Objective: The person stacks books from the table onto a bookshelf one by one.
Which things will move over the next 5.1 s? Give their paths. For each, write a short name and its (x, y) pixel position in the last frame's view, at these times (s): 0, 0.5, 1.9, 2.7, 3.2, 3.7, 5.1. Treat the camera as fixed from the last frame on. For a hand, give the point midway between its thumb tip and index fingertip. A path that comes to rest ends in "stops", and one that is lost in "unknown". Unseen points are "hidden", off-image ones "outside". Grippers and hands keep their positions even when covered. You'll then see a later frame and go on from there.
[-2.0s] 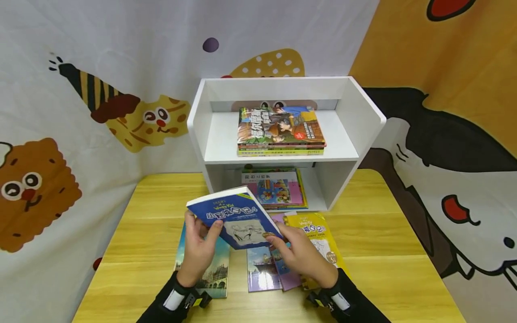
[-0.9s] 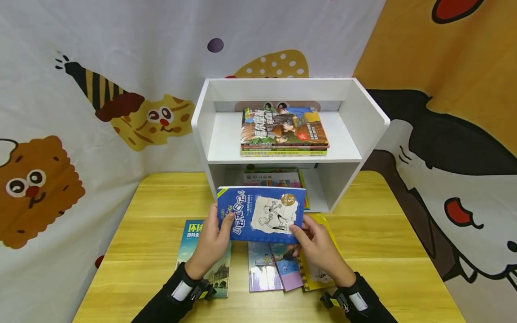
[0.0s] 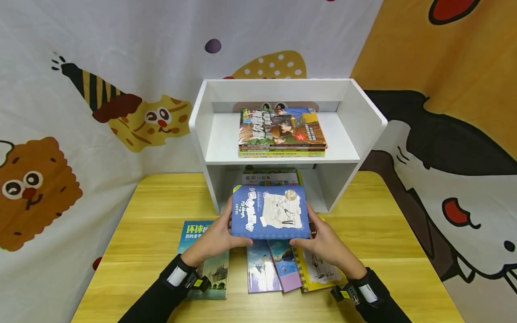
dark blue Wimpy Kid book: (270, 212) (272, 206) (273, 200) (272, 190) (272, 188) stops
left hand: (243, 217) (247, 212) (251, 211) (247, 216) (246, 213) (246, 211) (215, 228)
right hand: (302, 221) (302, 215) (296, 210) (297, 207) (299, 208) (300, 207) (307, 228)

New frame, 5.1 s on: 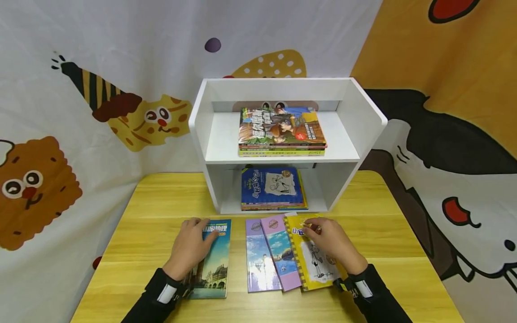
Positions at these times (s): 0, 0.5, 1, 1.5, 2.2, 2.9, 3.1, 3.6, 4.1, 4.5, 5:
teal book with Big Ben cover: (206, 257) (206, 257) (206, 257) (203, 258) (204, 253) (228, 235) (242, 236) (256, 228) (265, 235) (266, 225) (258, 216)
left hand: (215, 228) (191, 241) (192, 246) (191, 244) (197, 233) (219, 221) (231, 220) (234, 213) (245, 225) (236, 218) (225, 212)
right hand: (307, 227) (302, 230) (301, 233) (307, 230) (307, 231) (272, 237) (267, 244) (286, 229) (290, 229) (307, 221) (298, 231)

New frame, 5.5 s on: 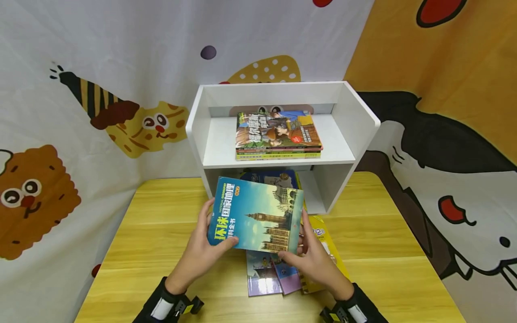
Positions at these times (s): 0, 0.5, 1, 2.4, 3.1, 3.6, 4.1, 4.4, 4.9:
teal book with Big Ben cover: (257, 215) (267, 205) (278, 175) (282, 139) (282, 128) stops
left hand: (226, 218) (232, 217) (240, 188) (244, 153) (245, 147) (245, 146) (245, 145) (245, 145) (235, 163)
right hand: (297, 231) (311, 219) (323, 188) (325, 153) (320, 142) (317, 141) (317, 140) (317, 141) (334, 159)

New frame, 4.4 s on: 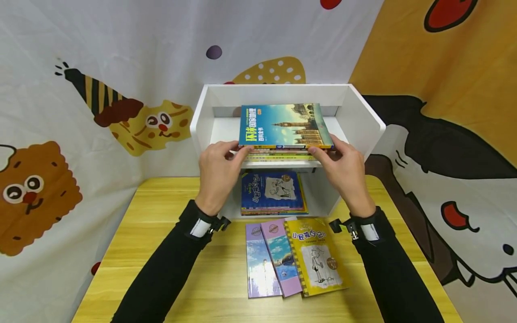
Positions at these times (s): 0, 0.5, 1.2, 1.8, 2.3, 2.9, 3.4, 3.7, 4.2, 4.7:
yellow Wimpy Kid book: (316, 256) (316, 256) (316, 256) (316, 256) (314, 258) (309, 256) (300, 247) (292, 245) (280, 226) (272, 206)
left hand: (249, 146) (239, 163) (238, 217) (260, 244) (277, 247) (279, 247) (269, 216) (279, 220) (258, 207) (239, 195)
right hand: (321, 143) (338, 161) (325, 216) (325, 232) (322, 234) (320, 227) (311, 210) (296, 212) (308, 204) (310, 211)

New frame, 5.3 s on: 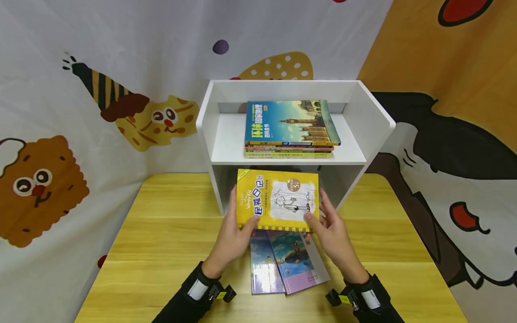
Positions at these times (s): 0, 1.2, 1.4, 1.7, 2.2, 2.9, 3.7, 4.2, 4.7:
yellow Wimpy Kid book: (278, 200) (279, 206) (278, 206) (278, 200) (277, 194) (277, 189) (276, 185) stops
left hand: (249, 201) (259, 213) (259, 213) (259, 212) (258, 211) (255, 210) (254, 208) (254, 207) (253, 213)
right hand: (317, 204) (304, 214) (303, 215) (303, 212) (302, 209) (301, 207) (301, 204) (301, 205) (309, 209)

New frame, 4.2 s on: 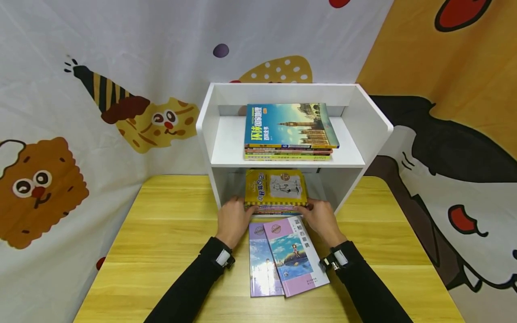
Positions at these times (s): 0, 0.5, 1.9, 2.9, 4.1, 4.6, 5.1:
purple and white book: (263, 261) (263, 261) (263, 261) (265, 252) (271, 228) (274, 229) (270, 211)
left hand: (253, 209) (252, 215) (256, 241) (262, 229) (246, 206) (250, 216) (239, 205)
right hand: (301, 207) (308, 212) (277, 250) (283, 245) (300, 230) (305, 219) (311, 220)

